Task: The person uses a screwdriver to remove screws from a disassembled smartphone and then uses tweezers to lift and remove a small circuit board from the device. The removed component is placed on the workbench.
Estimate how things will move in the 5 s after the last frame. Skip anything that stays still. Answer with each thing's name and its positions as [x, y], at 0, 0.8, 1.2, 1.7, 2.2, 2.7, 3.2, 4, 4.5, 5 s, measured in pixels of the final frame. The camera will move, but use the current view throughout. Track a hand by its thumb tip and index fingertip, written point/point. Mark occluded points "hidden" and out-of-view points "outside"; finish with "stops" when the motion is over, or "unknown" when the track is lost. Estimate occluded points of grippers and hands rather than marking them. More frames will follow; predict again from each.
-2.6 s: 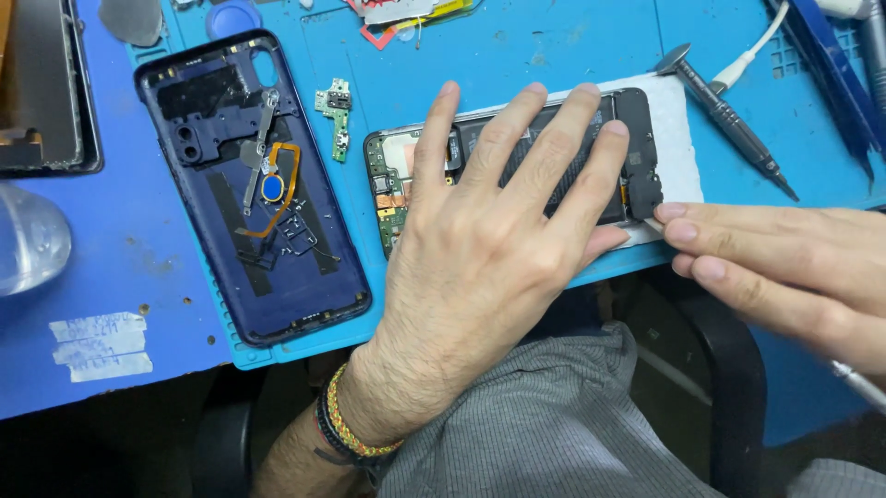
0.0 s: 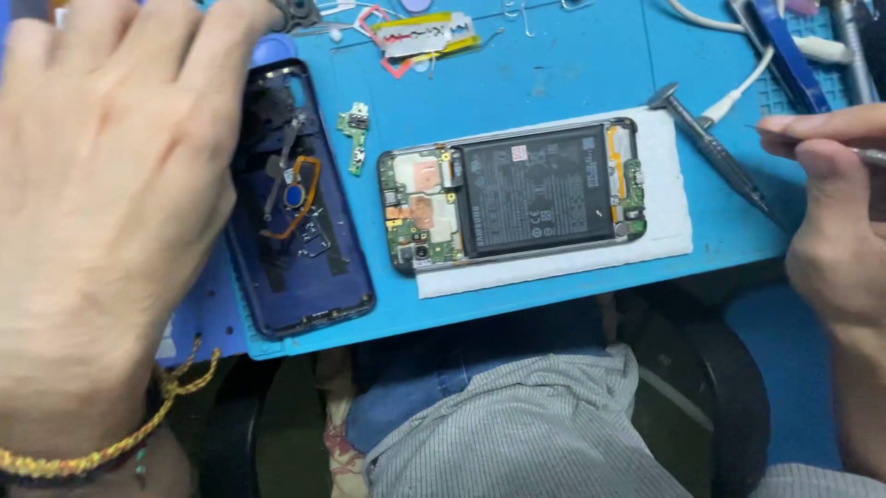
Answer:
metal pry tool: [861, 155] hidden hidden hidden hidden [699, 328] [692, 322] [674, 345] [733, 206] [777, 102]
black loudspeaker cover: [291, 11] [232, 120] stops
small charging board with silver underside: [634, 194] [634, 194] [634, 194] [634, 194] [634, 194] [634, 194] [615, 204] [608, 198] [607, 191] [607, 191]
opened smartphone: [512, 195] [509, 188] [517, 195] [512, 194] [497, 205] [495, 206] [494, 203] [496, 201] [492, 200] [487, 199]
left hand: [311, 156]/[355, 95] [603, 233]/[573, 145] [610, 229]/[559, 146] [603, 229]/[571, 145] [624, 252]/[564, 152] [621, 247]/[561, 152] [618, 247]/[558, 151] [625, 245]/[564, 150] [576, 217]/[598, 216] [564, 219]/[575, 226]

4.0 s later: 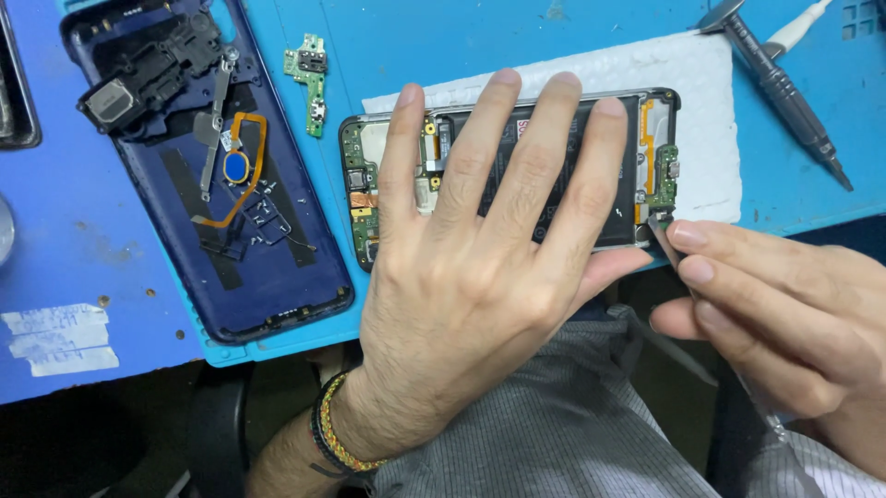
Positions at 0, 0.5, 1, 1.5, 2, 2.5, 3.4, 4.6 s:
metal pry tool: [727, 353] [798, 175] [854, 34] [863, 64] stops
small charging board with silver underside: [666, 180] [667, 170] [667, 170] [648, 182] stops
opened smartphone: [508, 178] [504, 180] [498, 179] [490, 182] stops
left hand: [677, 237]/[605, 112] [622, 206]/[652, 203] [610, 213]/[620, 218] [609, 225]/[618, 224] [605, 222]/[610, 231] [605, 224]/[610, 228] [611, 228]/[611, 228] [616, 220]/[606, 213]

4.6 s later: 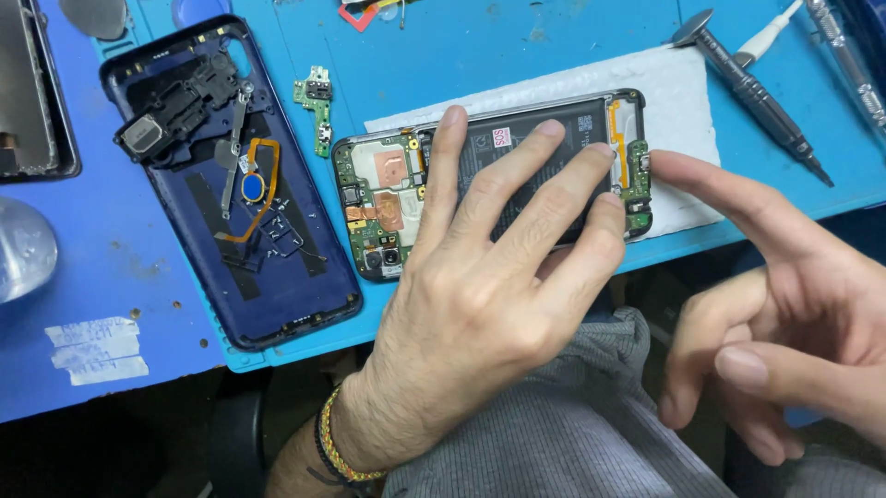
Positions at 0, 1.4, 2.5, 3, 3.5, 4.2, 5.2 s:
small charging board with silver underside: [638, 177] [634, 178] [638, 175] [643, 180] [638, 174] [640, 178] [490, 4]
opened smartphone: [491, 184] [489, 187] [495, 189] [495, 187] [488, 185] [495, 187] [488, 211]
left hand: [613, 211]/[605, 206] [602, 212]/[601, 215] [614, 217]/[611, 208] [616, 214]/[609, 210] [593, 214]/[600, 211] [600, 222]/[609, 211] [574, 233]/[587, 240]
right hand: [713, 352]/[659, 153] [745, 228]/[695, 145] [642, 182]/[619, 116] [646, 179]/[640, 131] [719, 278]/[658, 162] [691, 232]/[663, 149] outside

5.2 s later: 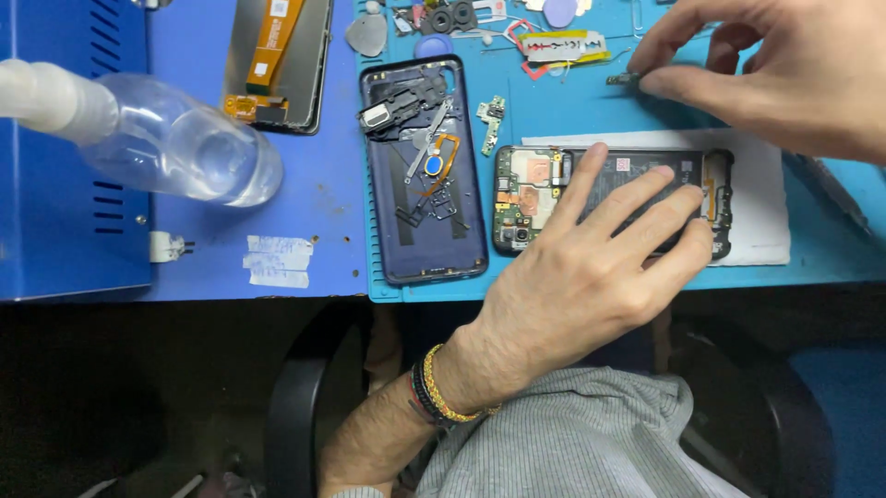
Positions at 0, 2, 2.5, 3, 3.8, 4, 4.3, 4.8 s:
small charging board with silver underside: [626, 79] [639, 59] stops
small green charging board: [490, 122] hidden hidden [751, 211] [740, 175] stops
opened smartphone: [613, 203] [625, 159] [629, 156] [624, 162] [628, 167] stops
left hand: [679, 225]/[687, 233] [707, 200]/[711, 191] [717, 193]/[717, 183] [712, 194]/[714, 188] [714, 196]/[716, 195] stops

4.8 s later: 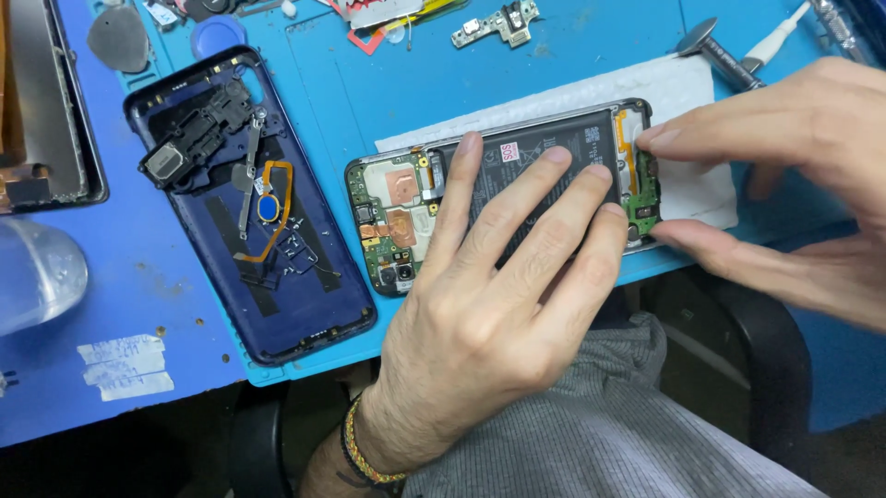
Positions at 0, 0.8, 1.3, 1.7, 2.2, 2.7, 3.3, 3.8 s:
small green charging board: [644, 191] [731, 193] [718, 184] [718, 184] [718, 184] [729, 185] [733, 217] [733, 217]
opened smartphone: [503, 196] [511, 196] [511, 196] [513, 205] [508, 211] [515, 206] [528, 248] [513, 233]
left hand: [607, 234]/[614, 214] [620, 239]/[626, 215] [624, 246]/[633, 213] [628, 251]/[638, 223] [628, 264]/[635, 242] [629, 252]/[628, 233] [640, 309]/[642, 284] [635, 292]/[617, 287]
right hand: [659, 234]/[672, 145] [732, 180]/[747, 130] unknown

